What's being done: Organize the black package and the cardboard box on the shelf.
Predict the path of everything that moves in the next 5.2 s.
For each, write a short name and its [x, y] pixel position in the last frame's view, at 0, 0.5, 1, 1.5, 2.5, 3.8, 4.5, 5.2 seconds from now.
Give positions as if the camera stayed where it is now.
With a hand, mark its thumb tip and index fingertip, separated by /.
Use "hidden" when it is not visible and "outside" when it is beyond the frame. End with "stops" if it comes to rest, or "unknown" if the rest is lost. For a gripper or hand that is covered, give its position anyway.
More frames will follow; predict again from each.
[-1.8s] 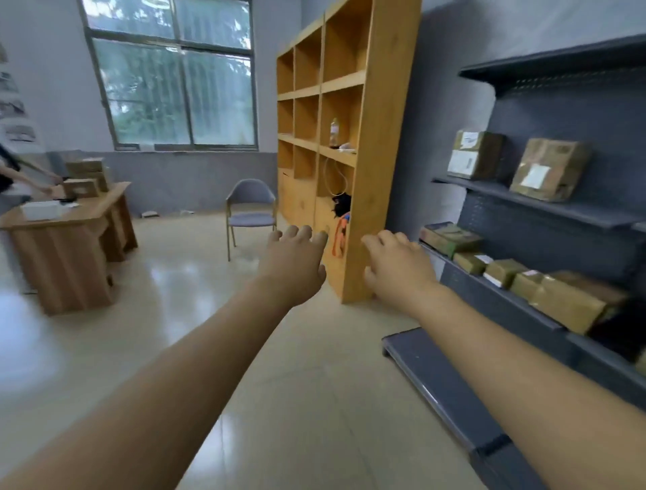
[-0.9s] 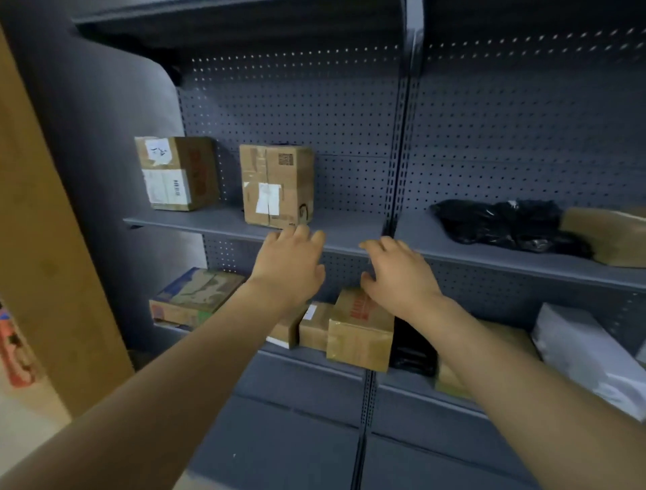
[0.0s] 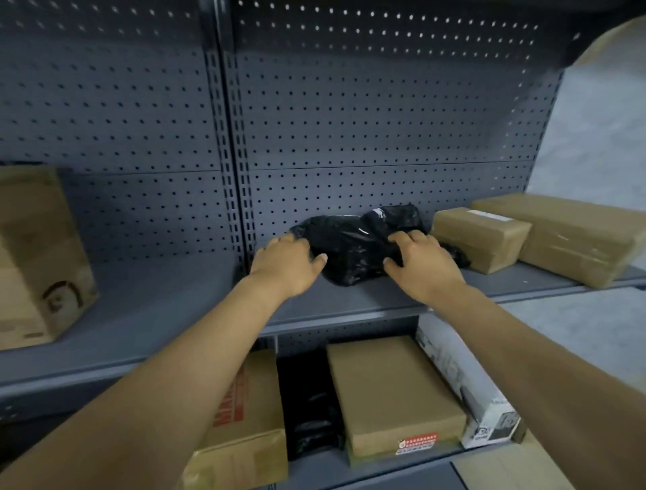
black plastic package with white label: [341, 248] [341, 241] [337, 207] [320, 173] [299, 199] stops
smaller black plastic package with white label: [406, 224] [406, 224] [406, 224] [406, 224] [412, 235] [389, 201] [361, 197] [383, 207]
left hand: [325, 254]/[304, 249] [325, 244]/[327, 248] [323, 237]/[305, 190] [325, 177]/[316, 176] [293, 214]/[266, 201] [366, 215]/[360, 204] [393, 214]/[387, 209] [378, 209]/[372, 204]
right hand: [384, 258]/[391, 234] [347, 281]/[344, 238] [360, 182]/[359, 184] [371, 129]/[391, 115] [363, 224]/[368, 204] [398, 216]/[393, 210] [381, 235]/[375, 211] [397, 218]/[403, 209]

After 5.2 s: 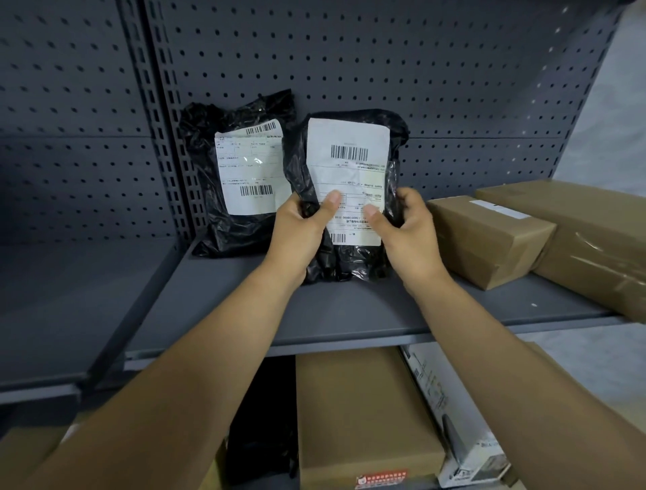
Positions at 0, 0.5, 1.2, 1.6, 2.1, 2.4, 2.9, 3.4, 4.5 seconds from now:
smaller black plastic package with white label: [345, 192] [352, 182] [351, 184] [358, 235] stops
small cardboard box: [490, 239] [490, 239] [490, 239] [503, 242] [501, 192] [465, 172] [414, 134] [404, 137] [380, 127]
left hand: [339, 194]/[334, 187] [340, 214]/[320, 180] [359, 194]/[349, 167] [452, 190]/[415, 212] [427, 175]/[398, 175] [405, 161]/[375, 168] [374, 141]/[339, 140] [364, 145]/[346, 143] [374, 147]/[344, 142]
right hand: [366, 207]/[378, 195] [371, 216]/[379, 191] [374, 193]/[395, 155] [478, 209]/[481, 208] [475, 194]/[521, 174] [454, 183]/[465, 171] [424, 148]/[415, 152] [385, 171]/[442, 129] [372, 184]/[400, 139]

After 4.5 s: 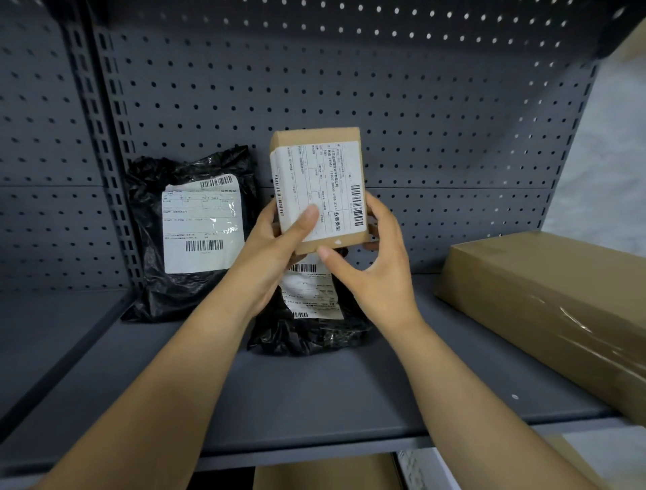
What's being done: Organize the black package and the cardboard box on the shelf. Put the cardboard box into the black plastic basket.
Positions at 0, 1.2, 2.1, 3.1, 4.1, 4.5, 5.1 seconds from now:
small cardboard box: [319, 189] [414, 271] [527, 277] [527, 277] [527, 277] [527, 277] hidden
large flat cardboard box: [555, 308] [555, 308] [589, 290] outside [604, 208] outside hidden
left hand: [322, 206]/[302, 195] [425, 259]/[339, 192] [582, 248]/[534, 286] outside/[593, 181] outside/[550, 188] outside unknown
right hand: [324, 244]/[356, 195] [473, 231]/[489, 203] outside outside outside outside unknown

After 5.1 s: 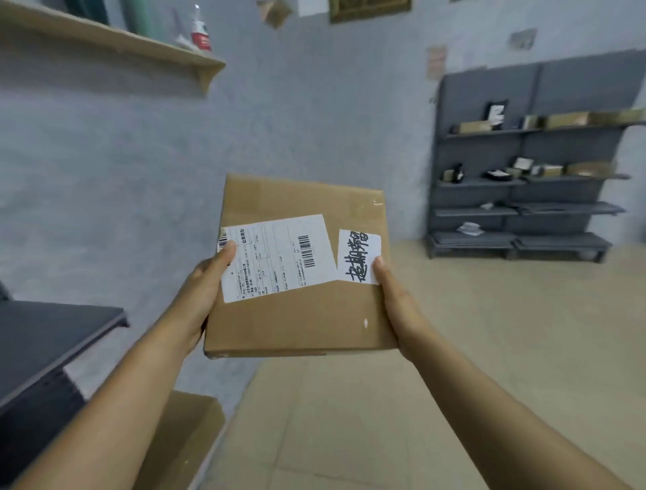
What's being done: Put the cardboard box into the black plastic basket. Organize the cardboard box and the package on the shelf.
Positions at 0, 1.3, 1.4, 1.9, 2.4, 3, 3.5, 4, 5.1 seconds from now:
left hand: [237, 242]/[259, 253] outside unknown

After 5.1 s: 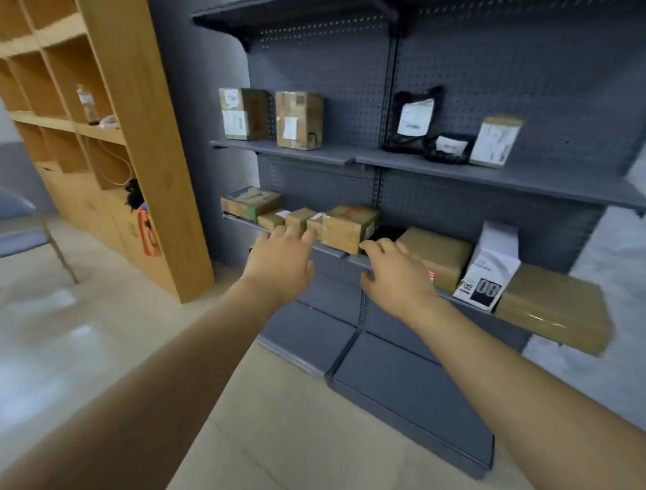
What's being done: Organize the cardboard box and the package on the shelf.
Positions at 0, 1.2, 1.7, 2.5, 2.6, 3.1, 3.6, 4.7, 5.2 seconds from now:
flat square cardboard box: [555, 306] [555, 306] [553, 299] [611, 258] [611, 258] [604, 286] [614, 284] [581, 316] outside
left hand: [310, 259]/[310, 231] [550, 290]/[538, 275] [541, 299]/[522, 287] [641, 261]/[610, 267] outside/[612, 267] [588, 268]/[552, 281] [582, 267]/[576, 273] [563, 308]/[527, 319] outside
right hand: [365, 270]/[364, 247] [610, 308]/[610, 294] [594, 311]/[602, 328] [633, 276]/outside [629, 285]/outside [630, 283]/[621, 274] outside [643, 317]/[613, 324] [518, 486]/outside

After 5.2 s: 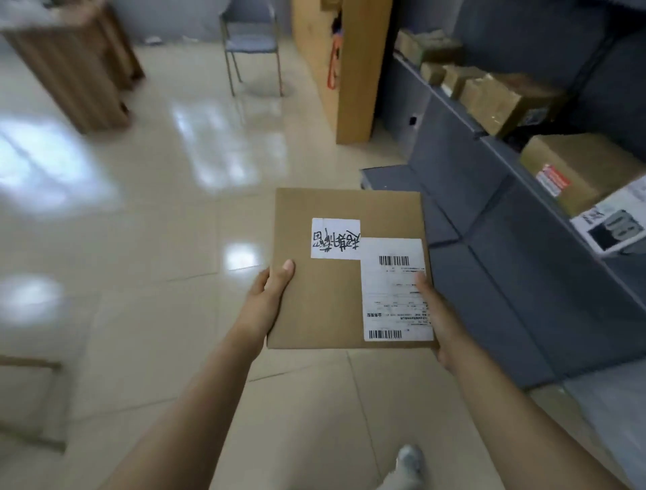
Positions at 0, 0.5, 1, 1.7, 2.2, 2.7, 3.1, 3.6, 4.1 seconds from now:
flat square cardboard box: [349, 268] outside outside outside outside outside outside hidden hidden
left hand: [292, 262]/[297, 267] outside outside outside outside outside outside outside [352, 256]/[378, 235]
right hand: [414, 274]/[396, 284] [10, 249]/[37, 265] outside outside outside outside outside [27, 186]/[43, 160] [414, 332]/[445, 295]

